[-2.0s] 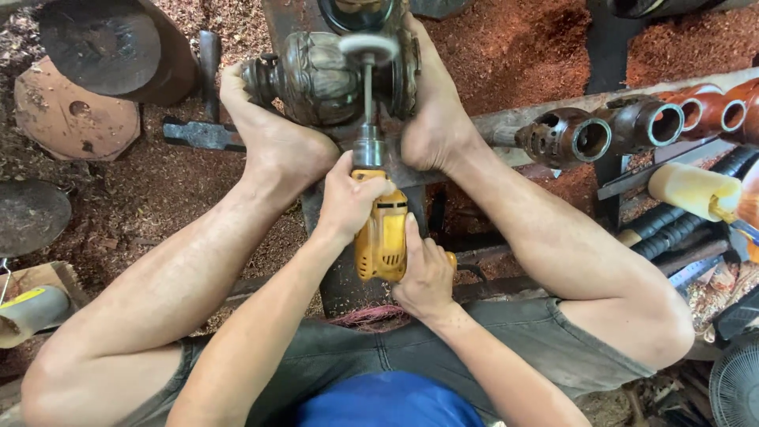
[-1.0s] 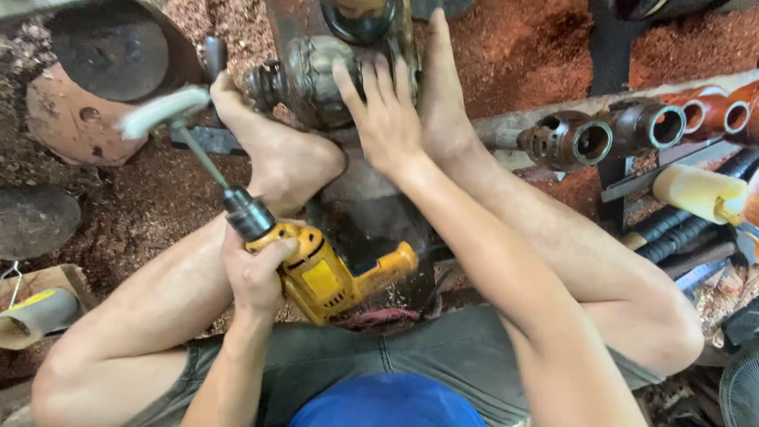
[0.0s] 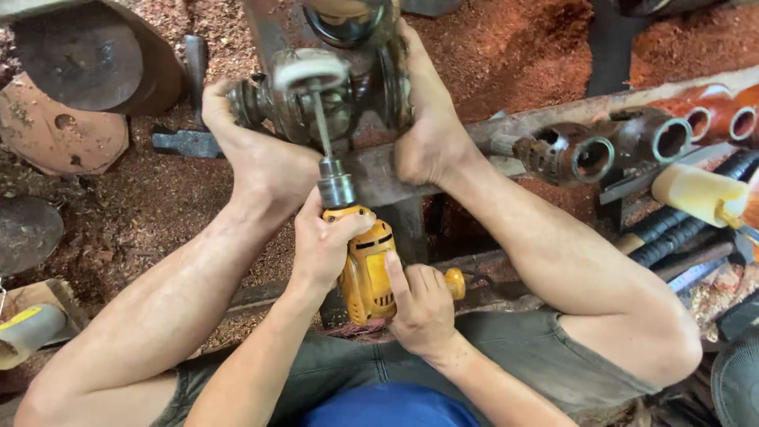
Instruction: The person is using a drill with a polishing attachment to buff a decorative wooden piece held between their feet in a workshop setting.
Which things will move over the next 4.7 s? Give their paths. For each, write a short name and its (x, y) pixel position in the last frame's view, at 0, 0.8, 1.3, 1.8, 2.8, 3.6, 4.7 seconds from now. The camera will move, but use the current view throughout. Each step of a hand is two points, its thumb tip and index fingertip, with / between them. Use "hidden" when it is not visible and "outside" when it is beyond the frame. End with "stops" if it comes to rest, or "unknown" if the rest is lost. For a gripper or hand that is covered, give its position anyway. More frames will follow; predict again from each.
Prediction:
yellow drill with polishing wheel: (358, 237) (364, 231) (354, 240) (377, 230) (353, 252) (377, 240) (364, 235)
left hand: (369, 216)/(354, 196) (370, 212)/(355, 193) (364, 217)/(351, 198) (392, 211)/(379, 194) (362, 234)/(348, 218) (392, 225)/(378, 203) (375, 215)/(362, 201)
right hand: (394, 296)/(393, 252) (394, 297)/(395, 247) (388, 302)/(388, 254) (402, 299)/(414, 249) (371, 306)/(386, 267) (396, 300)/(409, 259) (389, 295)/(397, 252)

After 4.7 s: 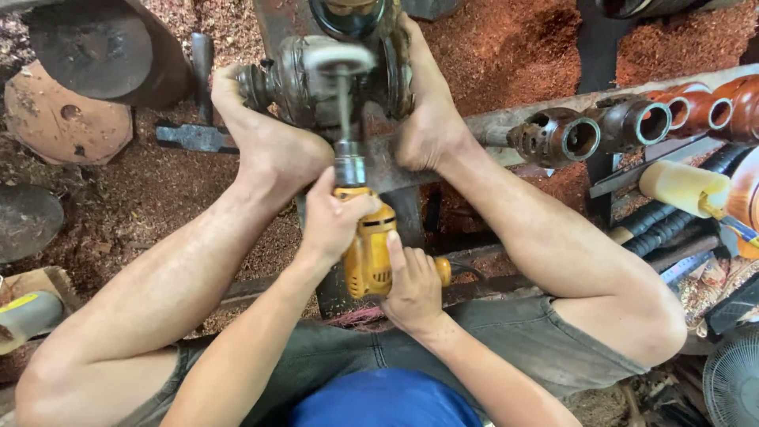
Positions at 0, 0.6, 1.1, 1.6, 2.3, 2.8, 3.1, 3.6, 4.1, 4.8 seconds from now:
yellow drill with polishing wheel: (362, 218) (364, 224) (357, 225) (359, 232) (362, 216) (351, 232) (370, 213) (356, 238) (293, 256) (314, 240)
left hand: (373, 198)/(360, 184) (374, 205)/(360, 186) (366, 205)/(352, 187) (367, 213)/(352, 196) (378, 201)/(363, 174) (362, 214)/(347, 190) (385, 195)/(370, 177) (368, 224)/(355, 203) (292, 252)/(267, 214) (322, 219)/(304, 199)
right hand: (385, 280)/(394, 233) (386, 281)/(398, 238) (374, 285)/(390, 238) (381, 287)/(390, 245) (379, 278)/(396, 234) (366, 285)/(382, 246) (390, 270)/(403, 232) (374, 290)/(389, 253) (361, 210)/(354, 175) (336, 178)/(347, 101)

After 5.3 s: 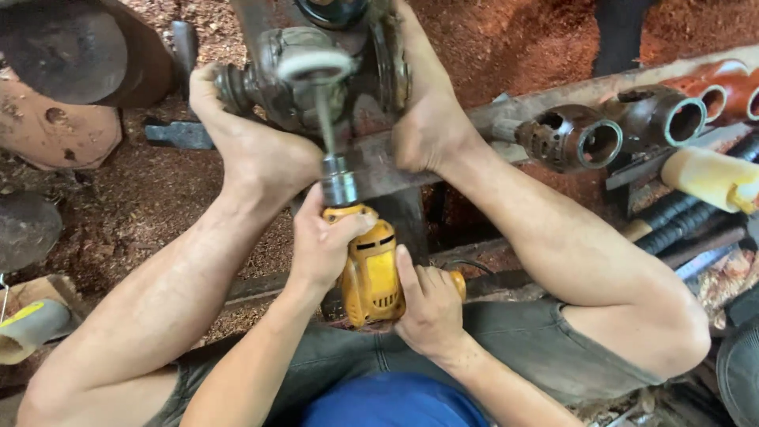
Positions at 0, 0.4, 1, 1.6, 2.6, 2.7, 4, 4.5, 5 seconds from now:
yellow drill with polishing wheel: (361, 237) (370, 226) (366, 232) (350, 255) (365, 217) (365, 229) (345, 241) (362, 226) (348, 246)
left hand: (370, 217)/(354, 196) (384, 210)/(369, 188) (375, 212)/(360, 189) (357, 236)/(342, 216) (378, 206)/(366, 187) (379, 214)/(366, 194) (355, 223)/(340, 204) (378, 210)/(362, 191) (361, 235)/(346, 212)
right hand: (401, 296)/(405, 245) (405, 290)/(412, 239) (398, 292)/(407, 242) (375, 303)/(391, 260) (387, 282)/(404, 235) (385, 289)/(406, 246) (374, 288)/(387, 246) (373, 290)/(400, 242) (367, 303)/(388, 258)

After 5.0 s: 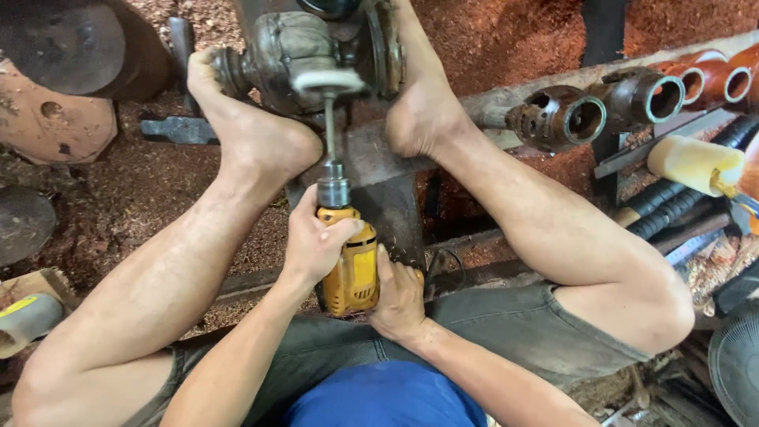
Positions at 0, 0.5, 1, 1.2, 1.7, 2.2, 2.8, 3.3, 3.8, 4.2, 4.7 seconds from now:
yellow drill with polishing wheel: (346, 236) (355, 228) (293, 247) (281, 245) (299, 234) (317, 226) (354, 217) (328, 229) (329, 234) (328, 222) (356, 225)
carved wooden vase-shaped piece: (308, 62) (308, 62) (308, 62) (308, 68) stops
left hand: (359, 224)/(345, 203) (367, 216)/(354, 193) (300, 238)/(273, 196) (280, 233)/(252, 192) (303, 222)/(286, 188) (324, 208)/(308, 181) (366, 198)/(352, 178) (337, 212)/(321, 190) (336, 216)/(322, 198) (335, 210)/(320, 193) (366, 211)/(353, 189)
right hand: (365, 294)/(385, 248) (373, 290)/(391, 243) (348, 239)/(351, 164) (336, 129)/(328, 27) (318, 104)/(307, 15) (342, 314)/(362, 228) (389, 292)/(393, 236) (368, 292)/(372, 240) (377, 296)/(371, 244) (380, 286)/(371, 237) (388, 292)/(392, 243)

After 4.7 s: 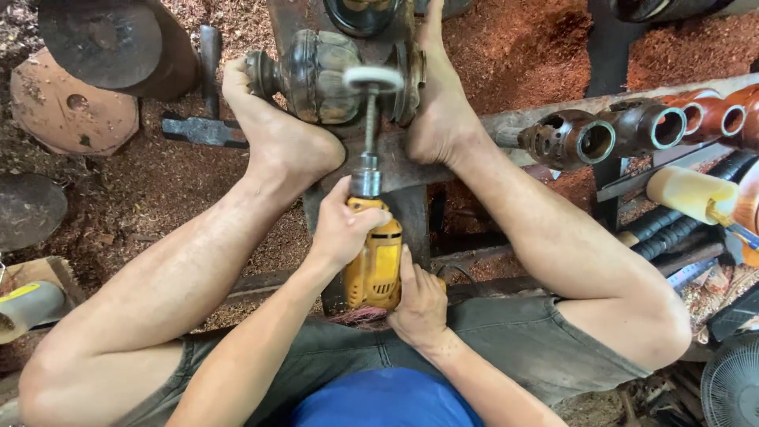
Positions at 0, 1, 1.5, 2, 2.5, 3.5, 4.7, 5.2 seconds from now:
yellow drill with polishing wheel: (371, 228) (370, 218) (365, 238) (360, 240) (290, 238) (351, 218) (353, 227) (355, 230)
carved wooden vase-shaped piece: (334, 77) (334, 77) (334, 77) (334, 77) (328, 82) (333, 61) stops
left hand: (383, 214)/(371, 193) (386, 207)/(374, 188) (377, 226)/(365, 206) (369, 229)/(358, 205) (292, 228)/(271, 195) (359, 197)/(348, 174) (366, 213)/(355, 187) (369, 218)/(356, 194)
right hand: (396, 296)/(406, 247) (391, 287)/(406, 240) (390, 299)/(398, 256) (386, 298)/(394, 256) (340, 149)/(354, 73) (394, 278)/(391, 230) (385, 281)/(395, 237) (389, 287)/(396, 241)

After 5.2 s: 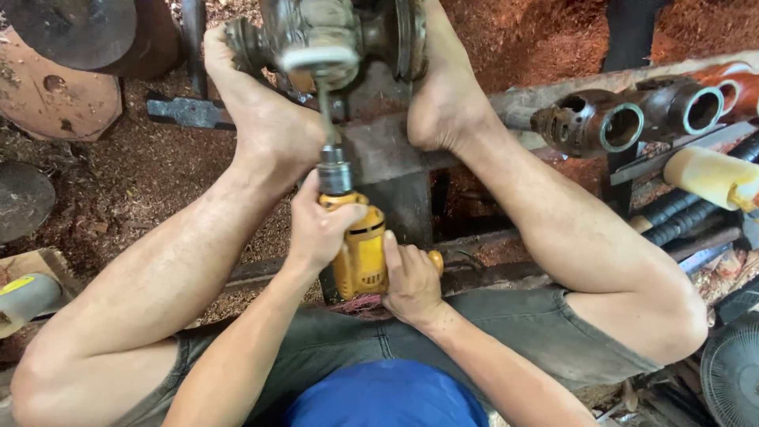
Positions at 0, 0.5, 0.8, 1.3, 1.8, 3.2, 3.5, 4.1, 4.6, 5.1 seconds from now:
yellow drill with polishing wheel: (352, 222) (374, 189) (370, 209) (350, 182) (339, 196) (266, 247) (279, 253) (276, 333) (285, 381) (330, 317)
carved wooden vase-shaped piece: (325, 40) (325, 40) (325, 40) (325, 40) (325, 40) (327, 28) (331, 69) (370, 148) (364, 150) (360, 179)
left hand: (366, 209)/(351, 184) (391, 177)/(377, 158) (385, 193)/(372, 173) (358, 162)/(343, 143) (345, 178)/(330, 159) (257, 238)/(238, 202) (276, 241)/(263, 212) (273, 315)/(269, 283) (283, 369)/(275, 322) (322, 301)/(321, 261)
right hand: (388, 279)/(395, 232) (398, 254)/(415, 213) (395, 267)/(408, 225) (401, 244)/(394, 194) (390, 265)/(380, 210) (375, 32)/outside (374, 91)/(344, 3) (356, 190)/(373, 120) (351, 185)/(403, 139) outside/(378, 321)

